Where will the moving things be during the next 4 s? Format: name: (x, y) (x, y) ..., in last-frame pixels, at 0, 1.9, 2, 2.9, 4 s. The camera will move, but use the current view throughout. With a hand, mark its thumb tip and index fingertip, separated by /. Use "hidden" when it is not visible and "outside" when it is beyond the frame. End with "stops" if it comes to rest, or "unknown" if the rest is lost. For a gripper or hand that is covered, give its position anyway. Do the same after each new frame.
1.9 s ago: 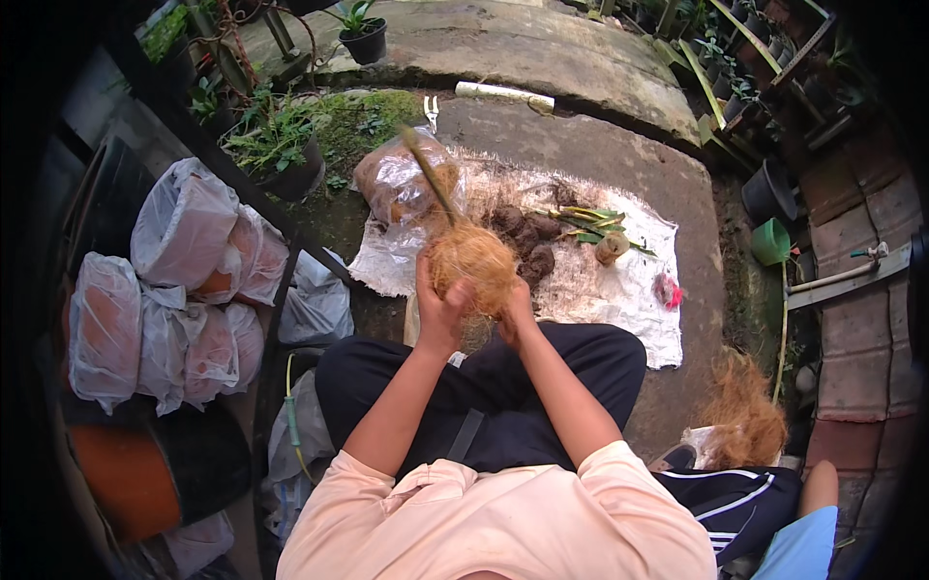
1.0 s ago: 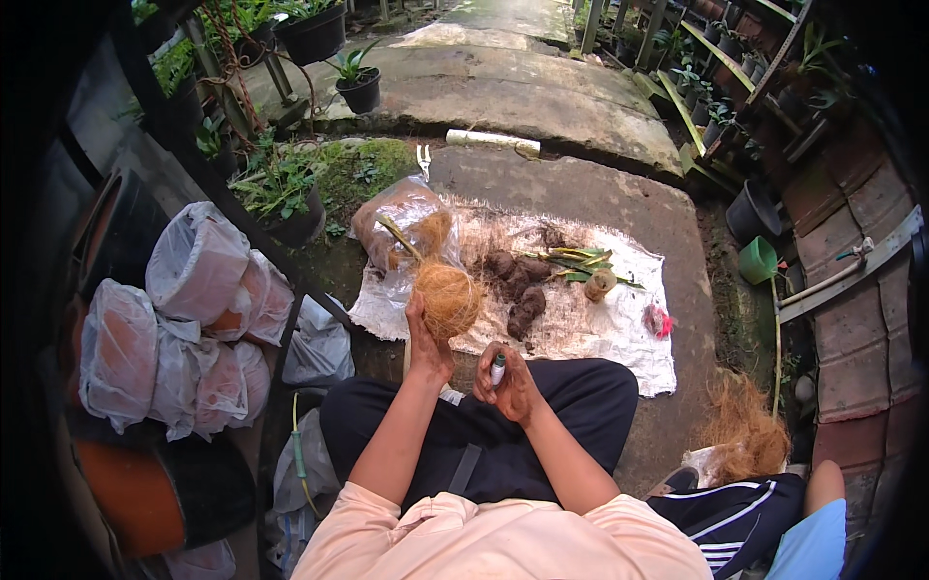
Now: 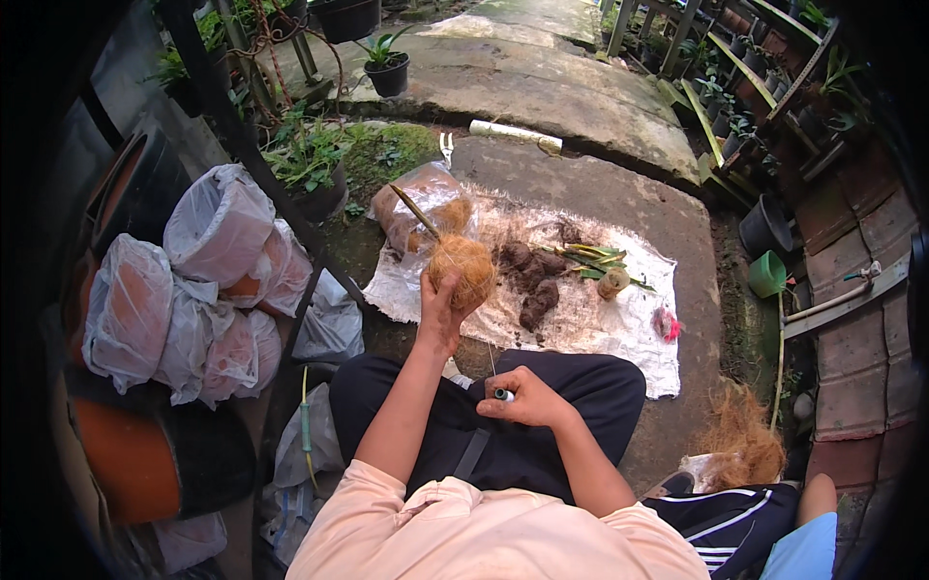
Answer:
coconut fiber ball with plant stem: (462, 271) (509, 325) (507, 325) (456, 283) (519, 324)
green spool of white thread: (502, 394) hidden hidden (510, 332) (640, 228)
left hand: (455, 267)/(446, 257) (505, 338)/(498, 288) (502, 335)/(496, 288) (419, 273)/(460, 260) (507, 332)/(511, 287)
right hand: (477, 409)/(495, 410) (477, 250)/(474, 263) (479, 249)/(473, 261) (481, 324)/(497, 333) (609, 224)/(596, 225)

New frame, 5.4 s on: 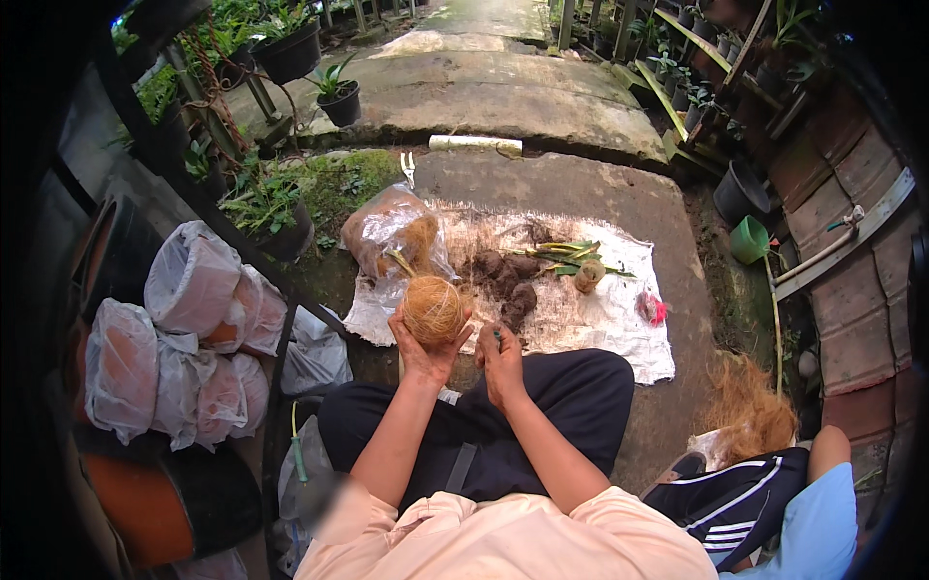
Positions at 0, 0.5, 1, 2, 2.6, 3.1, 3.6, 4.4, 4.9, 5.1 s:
coconut fiber ball with plant stem: (434, 310) (410, 298) (416, 302) (427, 299) (424, 300) (416, 295) (420, 293) (417, 292) (458, 306) (468, 311)
green spool of white thread: (498, 338) (489, 358) (504, 332) (493, 311) (495, 312) (516, 315) (463, 414) (508, 355) (545, 303) (559, 283)
left hand: (401, 305)/(432, 291) (376, 296)/(400, 282) (387, 300)/(406, 284) (409, 302)/(409, 283) (405, 302)/(407, 285) (395, 295)/(408, 274) (397, 292)/(407, 278) (436, 299)/(386, 277) (471, 323)/(436, 277) (477, 325)/(448, 280)
right hand: (480, 327)/(477, 335) (493, 347)/(484, 332) (505, 315)/(494, 311) (499, 304)/(481, 305) (503, 308)/(486, 312) (501, 312)/(498, 316) (438, 430)/(452, 428) (462, 474)/(484, 467) (515, 374)/(554, 366) (519, 298)/(543, 294)

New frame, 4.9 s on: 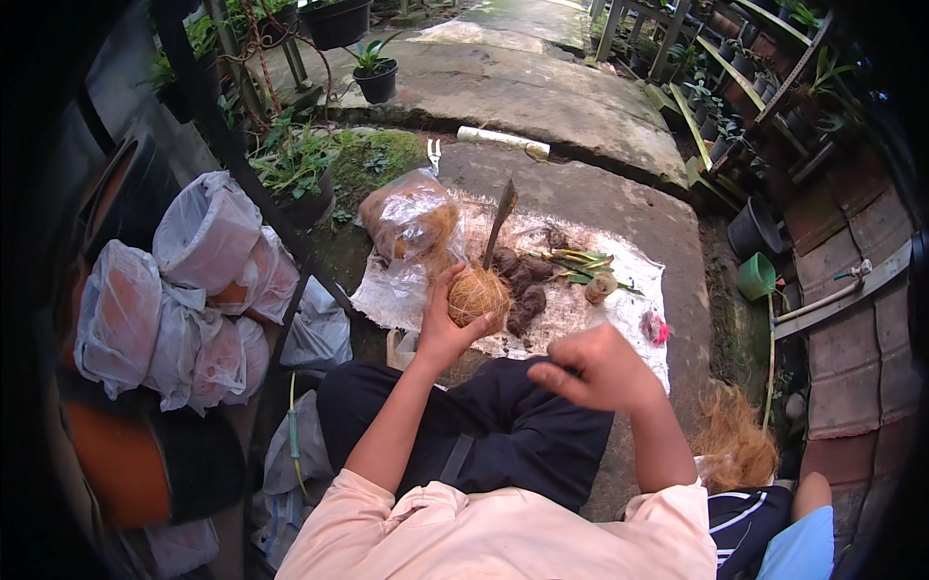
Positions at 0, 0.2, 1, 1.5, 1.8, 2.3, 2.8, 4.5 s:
coconut fiber ball with plant stem: (478, 299) (487, 305) (497, 329) (493, 327) (478, 315) (467, 305) (472, 306) (489, 317)
green spool of white thread: (572, 308) (589, 290) (539, 254) (524, 278) (516, 292) hidden hidden hidden
left hand: (488, 318)/(460, 266) (495, 320)/(472, 272) (493, 335)/(494, 294) (479, 327)/(484, 293) (454, 301)/(467, 282) (439, 287)/(456, 278) (458, 295)/(455, 281) unknown
right hand: (535, 373)/(573, 371) (549, 300)/(571, 300) (514, 251)/(528, 244) (503, 289)/(511, 282) (497, 285)/(496, 283) (498, 283)/(488, 280) (475, 317)/(488, 290) (499, 323)/(508, 297)

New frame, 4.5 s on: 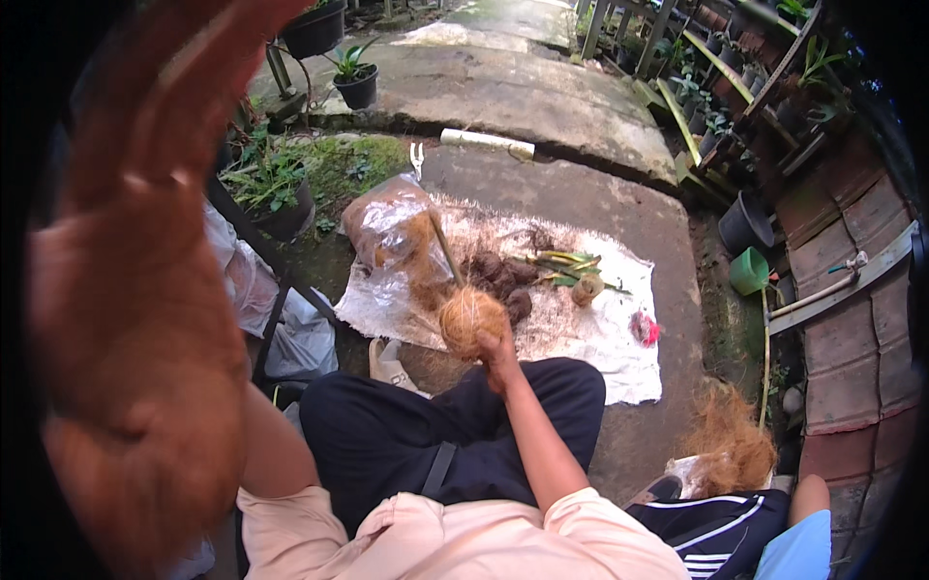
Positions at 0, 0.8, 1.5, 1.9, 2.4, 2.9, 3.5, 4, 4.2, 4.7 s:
coconut fiber ball with plant stem: (473, 323) (429, 303) (419, 299) (416, 294) (414, 296) (409, 296) (406, 296) (407, 298) (406, 296) (419, 293)
right hand: (483, 330)/(492, 302) (433, 322)/(454, 273) (462, 308)/(463, 294) (457, 319)/(453, 313) (457, 359)/(446, 358) (458, 368)/(448, 368) (470, 363)/(459, 363) (460, 375)/(451, 379) (464, 371)/(454, 372) (472, 343)/(470, 335)

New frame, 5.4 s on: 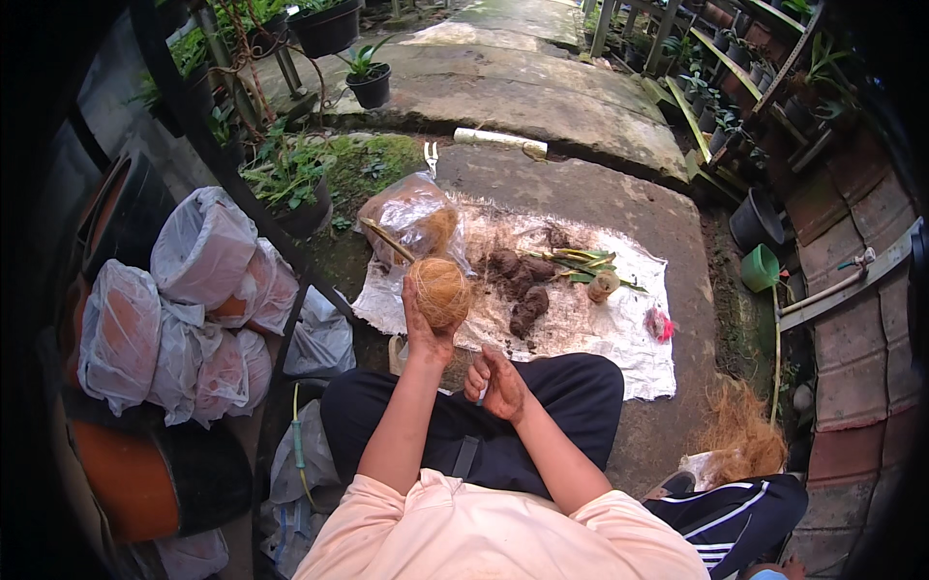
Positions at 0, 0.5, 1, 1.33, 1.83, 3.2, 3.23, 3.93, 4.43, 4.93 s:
coconut fiber ball with plant stem: (438, 291) (431, 290) (427, 289) (422, 285) (426, 286) (460, 308) (465, 312) (501, 360) (503, 377) (483, 340)
green spool of white thread: (483, 387) (480, 419) (476, 456) hidden hidden hidden hidden hidden hidden hidden
left hand: (403, 278)/(430, 271) (394, 277)/(422, 270) (391, 277)/(415, 269) (387, 275)/(405, 267) (398, 277)/(406, 267) (469, 299)/(448, 287) (473, 303)/(452, 289) (508, 366)/(505, 333) (506, 385)/(517, 345) (465, 324)/(484, 303)
right hand: (487, 343)/(487, 375) (489, 370)/(492, 403) (484, 395)/(479, 429) (468, 433)/(477, 450) (512, 448)/(533, 448) (571, 311)/(584, 300) (567, 306)/(580, 294) (546, 285)/(560, 272) (492, 319)/(492, 319) (503, 287)/(491, 297)

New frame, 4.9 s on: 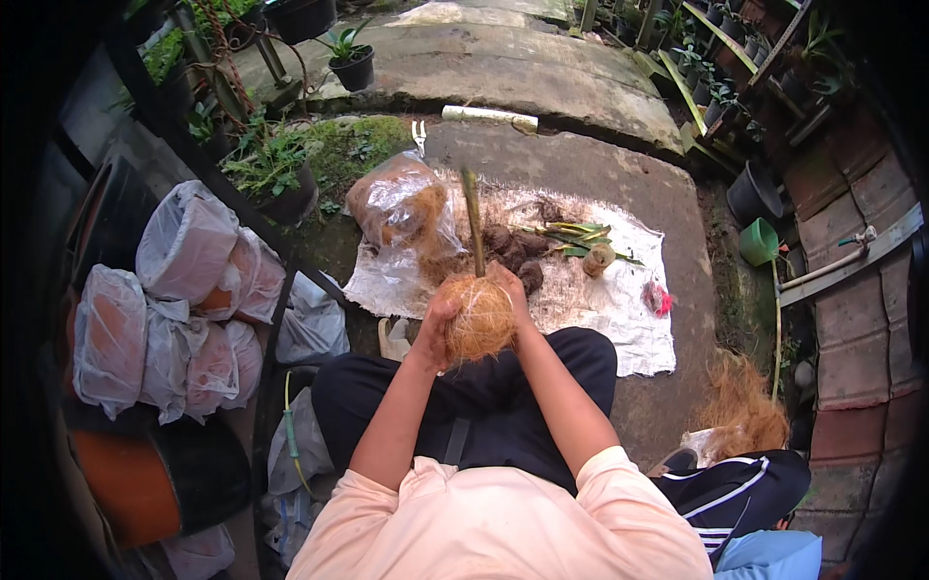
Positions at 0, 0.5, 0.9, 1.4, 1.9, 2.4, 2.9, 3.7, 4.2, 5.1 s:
coconut fiber ball with plant stem: (476, 318) (453, 287) (450, 285) (433, 275) (438, 278) (434, 272) (429, 259) (464, 274) (490, 297) (480, 303)
green spool of white thread: hidden (523, 323) (521, 315) (491, 355) (485, 383) (473, 392) (485, 357) (510, 283) (510, 273) (509, 262)
left hand: (456, 301)/(476, 279) (420, 270)/(448, 261) (416, 271)/(441, 259) (392, 270)/(424, 256) (396, 267)/(432, 255) (391, 266)/(429, 251) (408, 261)/(421, 245) (472, 289)/(445, 252) (492, 311)/(473, 264) (473, 309)/(461, 268)
right hand: (496, 263)/(484, 273) (533, 280)/(513, 311) (533, 284)/(526, 293) (494, 320)/(488, 344) (489, 345)/(477, 384) (472, 357)/(455, 392) (430, 401)/(445, 416) (483, 289)/(486, 292) (516, 187)/(518, 195) (486, 260)/(491, 254)

